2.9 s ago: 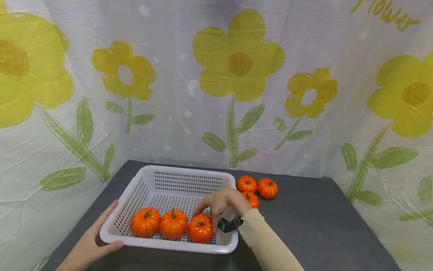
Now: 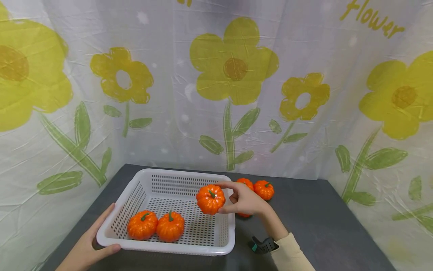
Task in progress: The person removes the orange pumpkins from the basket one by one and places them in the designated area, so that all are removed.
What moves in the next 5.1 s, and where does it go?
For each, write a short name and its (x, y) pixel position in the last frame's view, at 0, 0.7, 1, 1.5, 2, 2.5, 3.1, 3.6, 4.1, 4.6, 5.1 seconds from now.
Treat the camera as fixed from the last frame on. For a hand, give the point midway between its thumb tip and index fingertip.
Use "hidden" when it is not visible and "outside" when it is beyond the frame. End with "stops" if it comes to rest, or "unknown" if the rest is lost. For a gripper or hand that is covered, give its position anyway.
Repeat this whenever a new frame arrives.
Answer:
small orange pumpkin: (210, 199) (236, 196) (250, 194) (264, 197) (268, 205) (266, 207) stops
right hand: (212, 197) (238, 196) (251, 195) (265, 199) (268, 206) (267, 207) (266, 207) (269, 201) (258, 190) (227, 176) (203, 167)

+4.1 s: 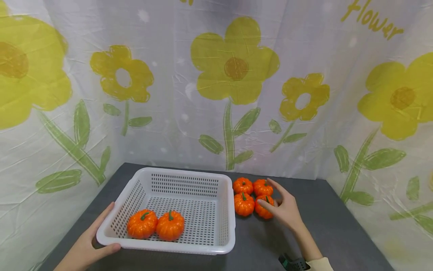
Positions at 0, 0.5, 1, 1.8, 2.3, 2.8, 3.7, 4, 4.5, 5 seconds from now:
small orange pumpkin: (170, 226) (170, 226) (170, 226) (170, 226) (170, 226) (170, 226) (168, 210) (169, 201) (184, 190) (212, 188)
right hand: (258, 189) (227, 175) (203, 166) (174, 177) (171, 215) (172, 220) (171, 206) (172, 198) (185, 189) (213, 188)

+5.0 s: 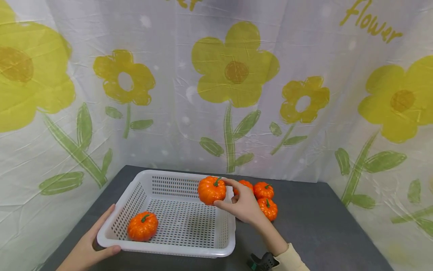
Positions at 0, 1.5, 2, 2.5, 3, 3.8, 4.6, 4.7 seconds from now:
small orange pumpkin: (212, 190) (254, 213) (246, 223) stops
right hand: (213, 190) (254, 214) (245, 225) (244, 227) (247, 220) (218, 186) (174, 172) (168, 172)

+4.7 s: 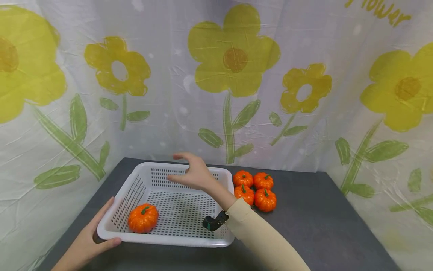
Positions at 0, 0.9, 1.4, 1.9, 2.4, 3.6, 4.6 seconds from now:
small orange pumpkin: (143, 218) (143, 218) (143, 219) (142, 220) (144, 215) (191, 187) (268, 203)
right hand: (166, 166) (147, 206) (146, 214) (143, 215) (145, 211) (191, 186) (267, 203)

